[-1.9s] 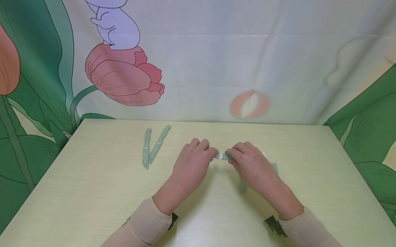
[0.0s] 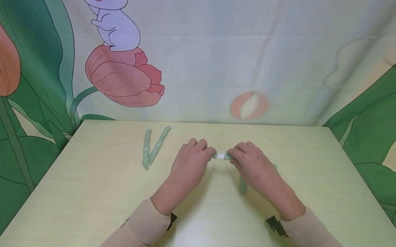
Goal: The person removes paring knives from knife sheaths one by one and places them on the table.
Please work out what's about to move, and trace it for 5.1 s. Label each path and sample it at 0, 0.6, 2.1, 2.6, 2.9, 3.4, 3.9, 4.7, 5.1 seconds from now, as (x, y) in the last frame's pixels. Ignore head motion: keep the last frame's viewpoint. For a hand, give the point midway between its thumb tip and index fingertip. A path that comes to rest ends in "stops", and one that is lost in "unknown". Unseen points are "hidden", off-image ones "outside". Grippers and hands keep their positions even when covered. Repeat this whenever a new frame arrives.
paring knife with green handle and white blade: (215, 156) (215, 155) (211, 153) (209, 152) (209, 152) (208, 152) (207, 151) (202, 148) (201, 147)
green knife sheath: (233, 157) (233, 157) (235, 155) (236, 154) (236, 154) (237, 154) (238, 154) (240, 152) (241, 152)
left hand: (204, 152) (204, 152) (201, 150) (199, 149) (198, 148) (198, 149) (197, 148) (193, 145) (192, 144)

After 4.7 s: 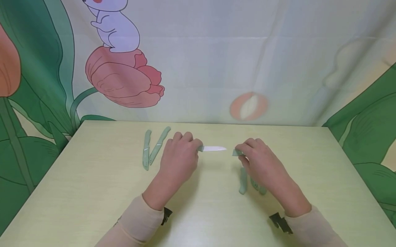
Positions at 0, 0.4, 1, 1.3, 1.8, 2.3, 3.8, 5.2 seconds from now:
paring knife with green handle and white blade: (202, 148) (201, 147) (202, 148) (204, 148) (210, 151) (216, 154) (224, 165) (221, 171)
green knife sheath: (239, 153) (241, 153) (244, 152) (245, 153) (243, 154) (239, 159) (232, 171) (231, 174)
left hand: (192, 146) (192, 145) (194, 147) (196, 147) (202, 151) (207, 154) (216, 161) (215, 161)
right hand: (230, 152) (231, 151) (233, 150) (232, 148) (231, 149) (227, 153) (225, 164) (225, 162)

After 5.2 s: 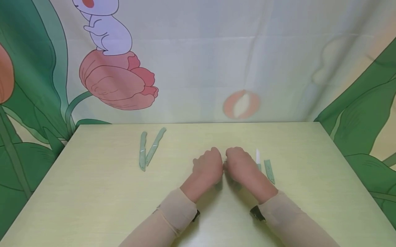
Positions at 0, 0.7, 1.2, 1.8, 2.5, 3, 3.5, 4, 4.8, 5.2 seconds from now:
paring knife with green handle and white blade: (156, 143) (156, 143) (156, 143) (156, 143) (156, 143) hidden hidden hidden (170, 144) (170, 144)
green knife sheath: (150, 156) (150, 156) (150, 156) (150, 156) hidden hidden hidden (161, 158) (175, 156) (176, 156)
left hand: (212, 159) (204, 153) (197, 152) (179, 146) (161, 133) (160, 129) (160, 127) (161, 129) (163, 132) (163, 133)
right hand: (221, 160) (220, 151) (216, 150) (211, 152) (197, 152) (192, 154) (187, 155) (183, 157) (178, 159) (180, 158)

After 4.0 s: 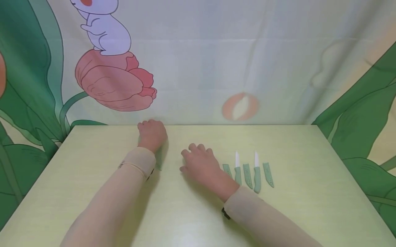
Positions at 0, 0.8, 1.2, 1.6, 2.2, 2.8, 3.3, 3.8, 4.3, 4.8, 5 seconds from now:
paring knife with green handle and white blade: hidden (168, 146) (168, 147) (171, 144) (177, 139) (188, 136) (196, 140) (202, 146) (205, 153) stops
green knife sheath: (159, 160) (173, 158) (174, 158) (176, 155) (185, 147) (199, 143) (209, 146) (214, 150) (219, 154) (222, 155) (222, 156)
left hand: (159, 131) (160, 134) (161, 135) (162, 132) (166, 125) (169, 127) (176, 130) (180, 139) (183, 147) (185, 150) (185, 151)
right hand: (181, 159) (176, 162) (179, 160) (180, 157) (189, 152) (202, 146) (210, 147) (215, 151) (219, 154) stops

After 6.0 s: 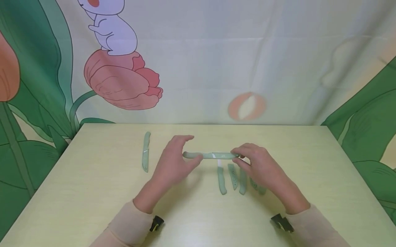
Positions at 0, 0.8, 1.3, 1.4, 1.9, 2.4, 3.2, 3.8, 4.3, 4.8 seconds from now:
paring knife with green handle and white blade: (212, 156) (209, 159) (209, 159) (209, 159) (208, 160) (213, 165) stops
green knife sheath: (226, 156) (224, 158) (224, 158) (224, 159) (223, 160) (227, 165) stops
left hand: (193, 144) (199, 155) (199, 157) (199, 157) (199, 158) (202, 162) stops
right hand: (224, 154) (223, 156) (222, 156) (222, 157) (222, 156) (216, 157) (216, 164) stops

